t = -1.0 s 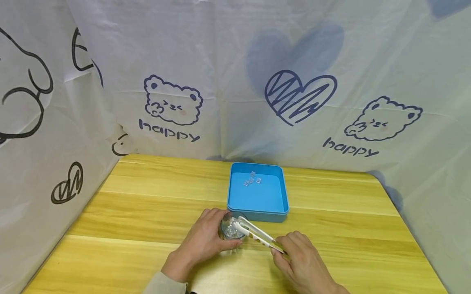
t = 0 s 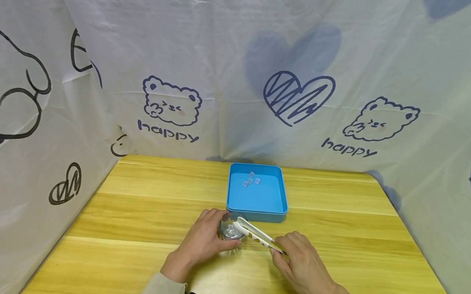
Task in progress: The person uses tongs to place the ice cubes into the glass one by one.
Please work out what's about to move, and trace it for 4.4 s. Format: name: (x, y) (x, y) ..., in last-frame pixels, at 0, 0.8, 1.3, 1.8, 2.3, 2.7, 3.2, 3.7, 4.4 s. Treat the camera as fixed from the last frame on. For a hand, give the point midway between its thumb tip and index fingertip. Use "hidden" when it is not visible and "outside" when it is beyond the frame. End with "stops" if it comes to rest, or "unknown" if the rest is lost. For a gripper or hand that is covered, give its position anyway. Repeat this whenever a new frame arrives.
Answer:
white tongs: (261, 237) (261, 237) (265, 227) (274, 202) (277, 185) (274, 185) (270, 186) (272, 188) (274, 192)
right hand: (269, 242) (269, 242) (272, 233) (280, 209) (283, 194) (279, 192) (274, 191) (276, 193) (279, 199)

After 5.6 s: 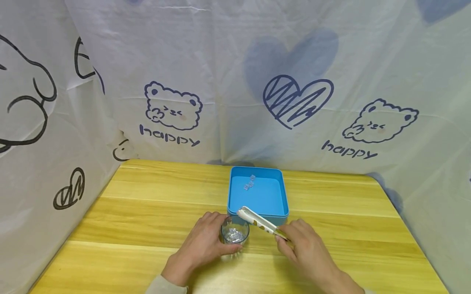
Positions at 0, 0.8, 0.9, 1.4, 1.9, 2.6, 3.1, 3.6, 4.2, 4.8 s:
white tongs: (266, 225) (260, 239) (260, 239) (258, 238) (259, 238) (260, 238) (260, 233) (264, 214) (272, 183) (265, 189)
clear ice cube: (240, 212) (232, 226) (232, 226) (230, 227) (230, 226) hidden hidden hidden hidden hidden
right hand: (273, 229) (267, 240) (267, 241) (266, 240) (266, 240) (266, 240) (267, 236) (272, 220) (277, 189) (271, 193)

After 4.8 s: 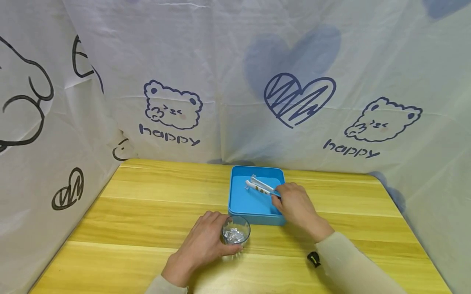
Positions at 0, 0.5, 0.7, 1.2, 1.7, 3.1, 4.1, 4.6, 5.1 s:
white tongs: (266, 189) (262, 189) (262, 191) (261, 193) (260, 194) (269, 207) (266, 232) stops
clear ice cube: (247, 188) (247, 188) (247, 188) (247, 188) (246, 187) (248, 196) (240, 221) hidden hidden
right hand: (272, 193) (268, 194) (268, 195) (267, 196) (267, 198) (278, 213) (273, 235) stops

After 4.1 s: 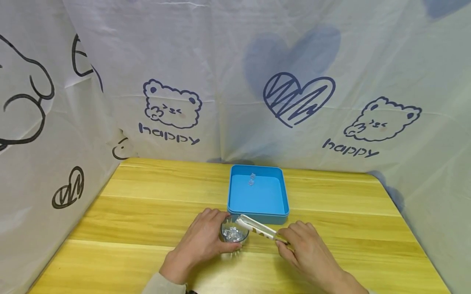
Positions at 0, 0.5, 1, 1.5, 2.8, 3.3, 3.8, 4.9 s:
white tongs: (265, 231) (265, 231) (265, 232) (265, 231) (271, 197) (272, 186) (268, 185) (264, 188)
right hand: (271, 234) (272, 235) (272, 236) (272, 236) (278, 204) (278, 193) (274, 192) (270, 193)

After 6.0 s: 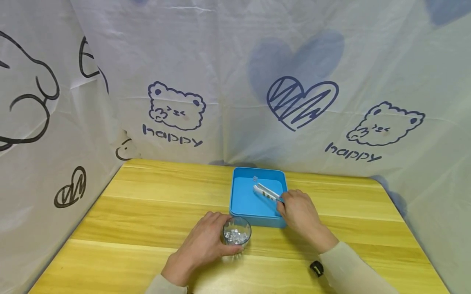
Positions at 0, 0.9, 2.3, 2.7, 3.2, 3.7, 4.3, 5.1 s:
white tongs: (272, 195) (275, 207) (263, 238) (263, 237) (263, 237) (263, 237) (263, 236) (270, 203)
clear ice cube: (256, 187) (254, 195) (236, 224) hidden hidden hidden hidden hidden
right hand: (278, 201) (282, 213) (270, 241) (271, 241) (270, 241) (270, 241) (271, 239) (277, 210)

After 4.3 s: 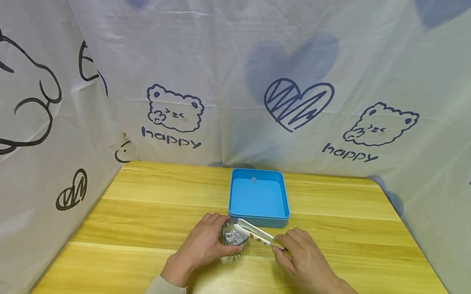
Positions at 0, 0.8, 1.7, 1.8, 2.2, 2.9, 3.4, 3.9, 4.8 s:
white tongs: (261, 236) (268, 204) (269, 183) (269, 183) (265, 184) (266, 187) (269, 192) (271, 196) (269, 210)
clear ice cube: (253, 180) (253, 180) (253, 180) (253, 180) (253, 180) (252, 181) (254, 185) (254, 187) (247, 199)
right hand: (269, 239) (275, 210) (274, 189) (274, 189) (271, 189) (270, 192) (274, 196) (278, 202) (278, 217)

